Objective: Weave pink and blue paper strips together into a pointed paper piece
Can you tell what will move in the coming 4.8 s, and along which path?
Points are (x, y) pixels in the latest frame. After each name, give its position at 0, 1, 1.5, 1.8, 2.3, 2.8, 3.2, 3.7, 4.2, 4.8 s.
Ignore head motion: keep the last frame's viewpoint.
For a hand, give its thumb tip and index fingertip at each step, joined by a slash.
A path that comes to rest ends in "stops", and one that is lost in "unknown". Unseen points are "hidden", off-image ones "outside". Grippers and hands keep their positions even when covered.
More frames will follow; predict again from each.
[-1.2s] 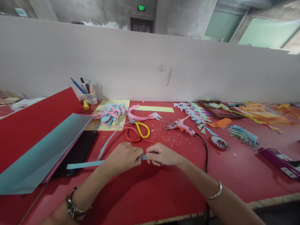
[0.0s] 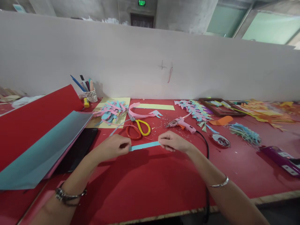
light blue paper strip: (138, 147) (138, 139) (142, 144) (142, 150) (131, 132) (142, 139) (144, 148) (139, 144) (143, 130) (147, 144)
left hand: (126, 147)/(123, 153) (104, 120)/(109, 121) (138, 144)/(137, 149) (145, 148)/(140, 156) (130, 132)/(127, 138) (138, 141)/(136, 145) (141, 145)/(141, 148) (132, 142)/(131, 147) (112, 127)/(111, 132) (133, 142)/(137, 148)
right hand: (158, 143)/(164, 149) (166, 136)/(168, 142) (154, 138)/(151, 137) (149, 148)/(149, 153) (174, 126)/(174, 131) (151, 140)/(147, 136) (147, 148)/(147, 150) (154, 141)/(159, 148) (171, 127)/(174, 134) (162, 141)/(165, 147)

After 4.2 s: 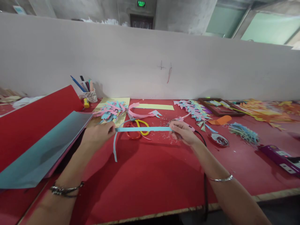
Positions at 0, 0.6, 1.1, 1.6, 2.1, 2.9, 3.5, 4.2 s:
light blue paper strip: (142, 129) (147, 143) (146, 149) (145, 144) (147, 136) (149, 145) (143, 142) (143, 149)
left hand: (112, 127)/(111, 131) (133, 140)/(136, 146) (140, 145)/(132, 152) (134, 141)/(130, 147) (125, 129)/(126, 131) (139, 145)/(136, 151) (134, 144)/(131, 150) (139, 148)/(139, 152)
right hand: (170, 126)/(173, 133) (161, 139)/(164, 145) (153, 142)/(152, 141) (159, 141)/(164, 145) (158, 141)/(161, 145) (159, 140)/(159, 144) (172, 125)/(169, 127) (144, 150)/(147, 153)

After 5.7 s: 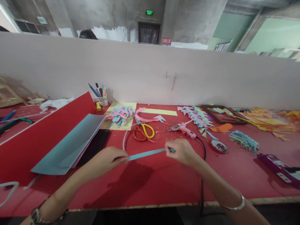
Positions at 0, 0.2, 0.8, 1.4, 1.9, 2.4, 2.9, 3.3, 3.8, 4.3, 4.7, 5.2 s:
light blue paper strip: (140, 156) (136, 158) (151, 153) (140, 159) (149, 183) (149, 185) (146, 180) (143, 182) (143, 185) (145, 184) (144, 184) (142, 183)
left hand: (130, 157)/(123, 167) (124, 160)/(115, 171) (110, 151)/(102, 161) (129, 140)/(131, 143) (151, 153)/(144, 160) (147, 143)/(146, 149) (144, 134)/(142, 141) (142, 133)/(142, 140) (141, 131)/(139, 141) (143, 133)/(140, 141) stops
right hand: (170, 149)/(170, 154) (177, 144)/(177, 149) (161, 149)/(162, 156) (143, 164)/(148, 172) (143, 139)/(147, 140) (146, 136)/(145, 138) (145, 134)/(146, 140) (142, 135)/(143, 140) (140, 136)/(142, 142) (144, 133)/(145, 139) (141, 136)/(143, 141) (143, 133)/(145, 140)

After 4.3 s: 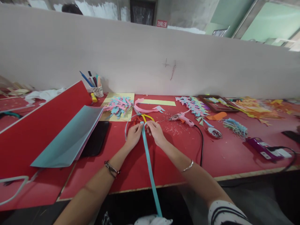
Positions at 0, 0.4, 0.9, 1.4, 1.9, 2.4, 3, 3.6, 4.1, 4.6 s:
light blue paper strip: (150, 169) (149, 169) (148, 168) (147, 163) (146, 160) (146, 156) (145, 152) (144, 150) (145, 142) (143, 140)

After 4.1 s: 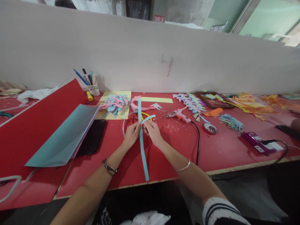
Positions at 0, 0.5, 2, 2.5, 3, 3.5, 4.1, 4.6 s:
light blue paper strip: (142, 139) (140, 137) (141, 132) (140, 131) (141, 128) (142, 127) stops

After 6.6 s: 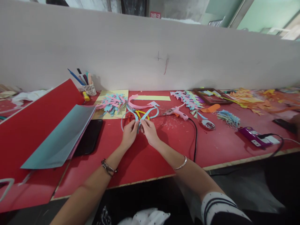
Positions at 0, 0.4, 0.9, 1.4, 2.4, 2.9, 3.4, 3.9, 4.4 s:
light blue paper strip: (138, 119) (137, 117) (138, 117) (137, 116) (138, 116) (138, 115) (131, 113) (131, 116) (129, 131)
light blue paper half-strip: hidden hidden hidden hidden hidden hidden (149, 108) (139, 110) (134, 140)
left hand: (139, 120)/(138, 129) (138, 119)/(135, 129) (140, 120)/(138, 128) (137, 119)/(137, 128) (140, 120)/(138, 128) (139, 121)/(138, 127) (133, 117)/(132, 128) (136, 127)/(132, 137) (127, 136)/(124, 129)
right hand: (139, 120)/(141, 127) (137, 122)/(140, 129) (138, 122)/(139, 127) (137, 122)/(140, 129) (137, 122)/(140, 128) (138, 121)/(140, 129) (141, 118)/(143, 126) (135, 126)/(137, 132) (134, 145)/(130, 142)

